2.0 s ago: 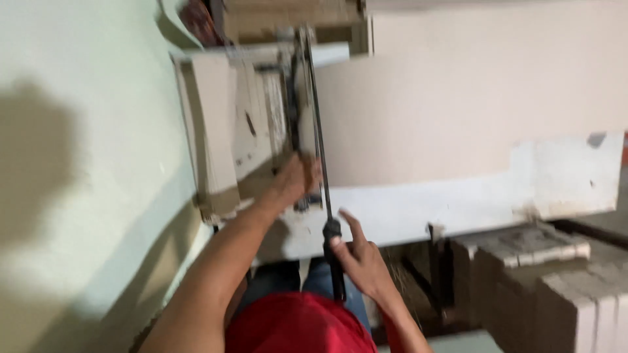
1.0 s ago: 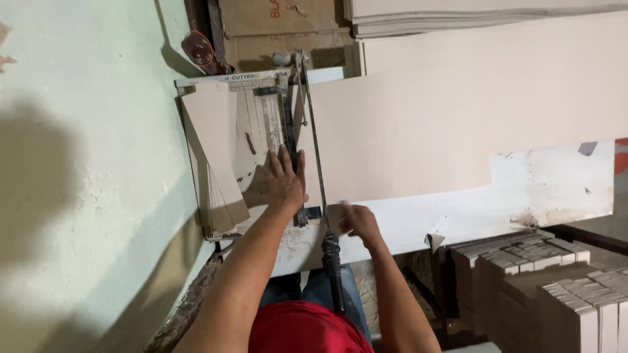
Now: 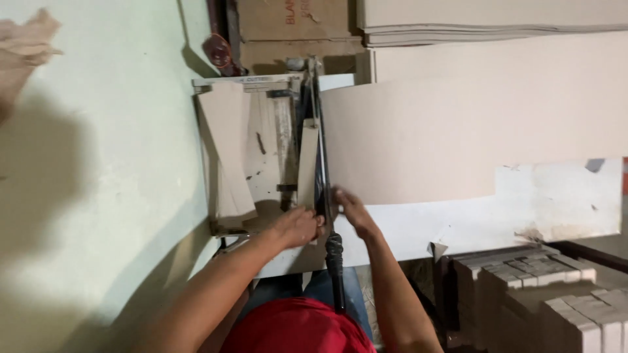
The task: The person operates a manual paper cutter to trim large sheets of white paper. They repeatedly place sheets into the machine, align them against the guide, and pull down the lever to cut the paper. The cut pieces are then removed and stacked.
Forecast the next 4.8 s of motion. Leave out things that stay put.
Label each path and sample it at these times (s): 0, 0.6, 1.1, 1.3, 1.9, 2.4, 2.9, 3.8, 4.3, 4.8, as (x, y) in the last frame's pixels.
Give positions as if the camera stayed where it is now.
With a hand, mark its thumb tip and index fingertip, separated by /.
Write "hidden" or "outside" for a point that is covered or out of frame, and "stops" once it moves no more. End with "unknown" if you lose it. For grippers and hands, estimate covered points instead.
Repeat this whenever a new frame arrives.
paper cutter blade lever with black handle: (329, 211) (329, 211) (329, 211) (329, 211) (327, 193) (328, 208) (328, 208) (328, 208) (327, 187) (329, 208)
large off-white paper sheet: (408, 140) (415, 147) (399, 144) (398, 146) (403, 147) (403, 147) (399, 166) (385, 148) (396, 147) (396, 147)
narrow paper strip: (307, 167) (232, 147) hidden hidden hidden hidden hidden hidden hidden hidden
narrow paper strip: hidden hidden hidden hidden (315, 148) (313, 157) (243, 150) hidden hidden hidden
narrow paper strip: hidden hidden hidden hidden hidden hidden hidden hidden (316, 147) (304, 161)
left hand: (311, 212)/(315, 215) (258, 206)/(262, 202) (320, 193)/(315, 154) (315, 197)/(311, 155) (316, 195)/(312, 153) (310, 184)/(319, 184) (253, 223)/(257, 228) (318, 193)/(312, 152) (314, 192)/(313, 147) (312, 216)/(304, 223)
right hand: (335, 190)/(334, 186) (403, 199)/(400, 207) (373, 198)/(366, 211) (347, 218)/(351, 218) (327, 253)/(336, 226) (351, 230)/(349, 223) (375, 219)/(374, 228) (345, 228)/(344, 224) (328, 255)/(337, 224) (375, 211)/(381, 214)

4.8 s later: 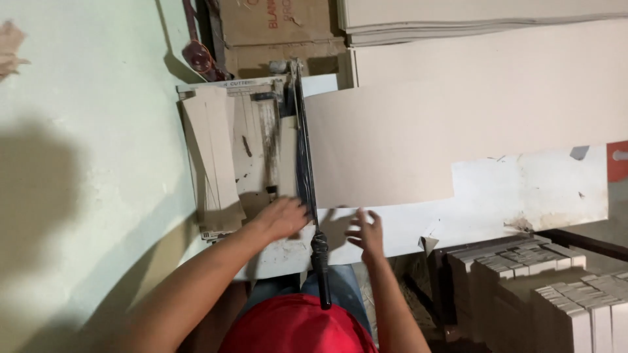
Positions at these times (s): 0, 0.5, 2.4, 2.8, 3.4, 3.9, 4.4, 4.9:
large off-white paper sheet: (379, 145) (363, 157) (370, 144) (375, 133) (355, 146) (359, 146) (361, 144) (363, 162)
narrow paper strip: (287, 162) (215, 153) hidden hidden hidden hidden hidden hidden
narrow paper strip: hidden hidden (288, 160) (215, 150) hidden hidden hidden hidden
narrow paper strip: hidden hidden hidden hidden hidden hidden (298, 147) (214, 150)
left hand: (298, 215)/(291, 223) (242, 167)/(206, 133) (297, 220)/(291, 225) (234, 206)/(230, 215) (300, 197)/(297, 166) (300, 200)/(295, 155) (299, 201)/(307, 181) (235, 207)/(241, 206)
right hand: (358, 207)/(366, 210) (351, 213)/(352, 220) (354, 205)/(353, 210) (376, 191)/(378, 199) (354, 200)/(351, 207) (304, 253)/(322, 226) (323, 243)/(328, 230) (368, 210)/(369, 219)

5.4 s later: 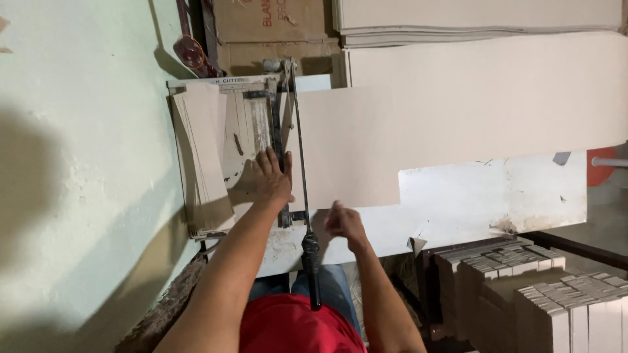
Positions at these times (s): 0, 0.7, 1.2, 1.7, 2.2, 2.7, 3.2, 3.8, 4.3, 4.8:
paper cutter blade lever with black handle: (306, 206) (305, 200) (307, 206) (305, 205) (305, 205) (305, 205) (305, 205) (303, 194) (304, 192) (308, 204)
large off-white paper sheet: (342, 147) (348, 148) (348, 148) (349, 150) (331, 156) (351, 154) (330, 149) (339, 146) stops
narrow paper strip: hidden (291, 152) (294, 153) (208, 152) hidden hidden hidden hidden hidden hidden
narrow paper strip: hidden hidden hidden hidden hidden hidden hidden (289, 148) (291, 149) (263, 164)
left hand: (295, 199)/(285, 157) (289, 196)/(289, 151) (295, 197)/(303, 169) (245, 222)/(244, 228) (288, 183)/(291, 161) (294, 179)/(286, 154) (296, 187)/(289, 150) (284, 188)/(287, 148) (291, 190)/(287, 149) (294, 222)/(280, 224)
right hand: (334, 202)/(330, 215) (307, 263)/(315, 231) (305, 269)/(330, 233) (352, 202)/(349, 205) (335, 207)/(332, 214) (348, 209)/(348, 217) (328, 199)/(320, 210) (302, 253)/(312, 225) (304, 252)/(316, 223) (333, 213)/(346, 214)

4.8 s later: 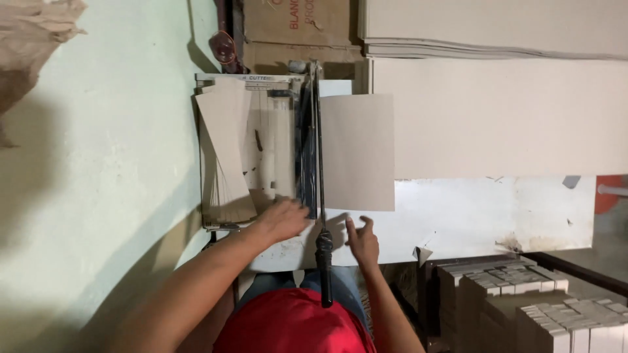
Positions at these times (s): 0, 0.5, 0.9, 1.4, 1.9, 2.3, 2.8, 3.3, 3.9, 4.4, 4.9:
paper cutter blade lever with black handle: (322, 206) (322, 206) (322, 206) (322, 206) (318, 184) (322, 206) (322, 206) (322, 206) (320, 195) (323, 205) (323, 206)
large off-white paper sheet: (357, 153) (358, 137) (349, 169) (342, 151) (350, 151) (350, 151) (340, 177) (337, 155) (343, 155) stops
narrow paper strip: (284, 162) (231, 144) hidden hidden hidden hidden hidden hidden hidden hidden hidden
narrow paper strip: hidden hidden hidden hidden (312, 147) (309, 154) (230, 144) hidden hidden hidden hidden
narrow paper strip: hidden hidden hidden hidden hidden hidden hidden hidden (313, 150) (314, 155) (293, 165)
left hand: (308, 221)/(295, 222) (253, 165)/(214, 132) (255, 158)/(237, 125) (307, 189)/(306, 150) (307, 188)/(307, 150) (298, 179)/(308, 178) (247, 209)/(255, 195) (313, 195)/(304, 158) (309, 196)/(309, 151) (314, 198)/(311, 163) (292, 229)/(286, 231)
right hand: (348, 216)/(359, 218) (357, 196)/(362, 197) (353, 220)/(353, 224) (335, 208)/(332, 219) (314, 243)/(326, 225) (350, 222)/(340, 224) (360, 221)/(358, 228) (345, 203)/(337, 216) (313, 246)/(328, 226) (314, 251)/(329, 231) (361, 193)/(363, 186)

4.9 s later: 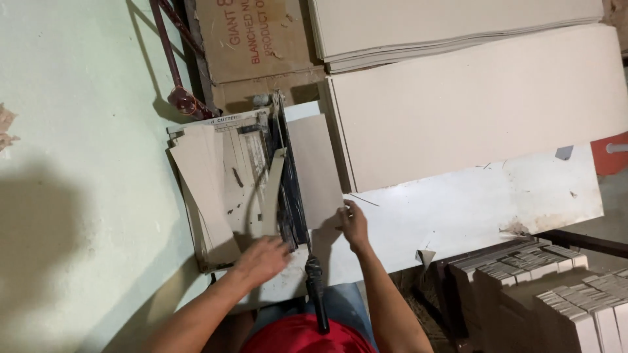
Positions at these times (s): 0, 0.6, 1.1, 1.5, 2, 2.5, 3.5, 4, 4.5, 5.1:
large off-white paper sheet: (317, 172) (303, 177) (303, 177) (304, 177) (312, 173) (312, 173) (295, 175) (298, 174) (307, 173) (306, 174)
narrow paper strip: (272, 194) (206, 184) hidden hidden hidden hidden hidden hidden hidden hidden
narrow paper strip: hidden hidden hidden hidden (288, 178) (275, 188) hidden hidden hidden hidden
narrow paper strip: hidden hidden hidden hidden hidden hidden hidden hidden (290, 178) (269, 203)
left hand: (282, 258)/(277, 261) (231, 249)/(230, 249) (293, 214)/(282, 178) (292, 218)/(281, 181) (292, 216)/(284, 175) (289, 242)/(286, 245) (283, 217)/(280, 189) (293, 217)/(283, 173) (299, 218)/(303, 190) (262, 267)/(268, 266)
right hand: (344, 209)/(345, 201) (332, 211)/(333, 206) (331, 210)/(334, 205) (314, 264)/(326, 231) (306, 279)/(319, 249) (319, 220)/(350, 199) (313, 205)/(314, 196) (291, 281)/(317, 243) (303, 266)/(317, 248) (317, 204)/(324, 205)

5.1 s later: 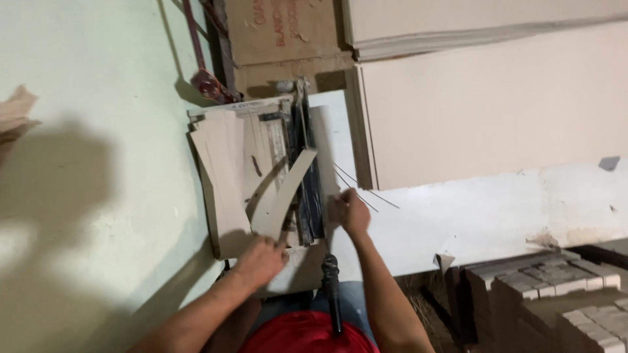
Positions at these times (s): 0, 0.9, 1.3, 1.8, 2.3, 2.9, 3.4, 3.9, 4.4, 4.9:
paper cutter blade lever with black handle: (325, 227) (325, 227) (325, 227) (322, 214) (324, 238) (322, 218) stops
large off-white paper sheet: (325, 167) (307, 170) (307, 172) (307, 170) (303, 182) (224, 189) (227, 176) hidden hidden hidden
left hand: (275, 259)/(281, 258) (285, 214)/(289, 186) (310, 205)/(299, 172) (310, 212)/(302, 166) (318, 225)/(321, 221) (246, 209)/(219, 184) (238, 174)/(207, 145) (351, 150)/(334, 125) (393, 162)/(374, 154) (399, 156)/(383, 148)
right hand: (335, 198)/(342, 200) (325, 202)/(318, 187) (325, 235)/(336, 213) (321, 272)/(334, 244) (329, 309)/(340, 264) (408, 304)/(422, 289) (426, 247)/(437, 240) (452, 168)/(452, 184) (453, 173)/(446, 182) (434, 179)/(433, 182)

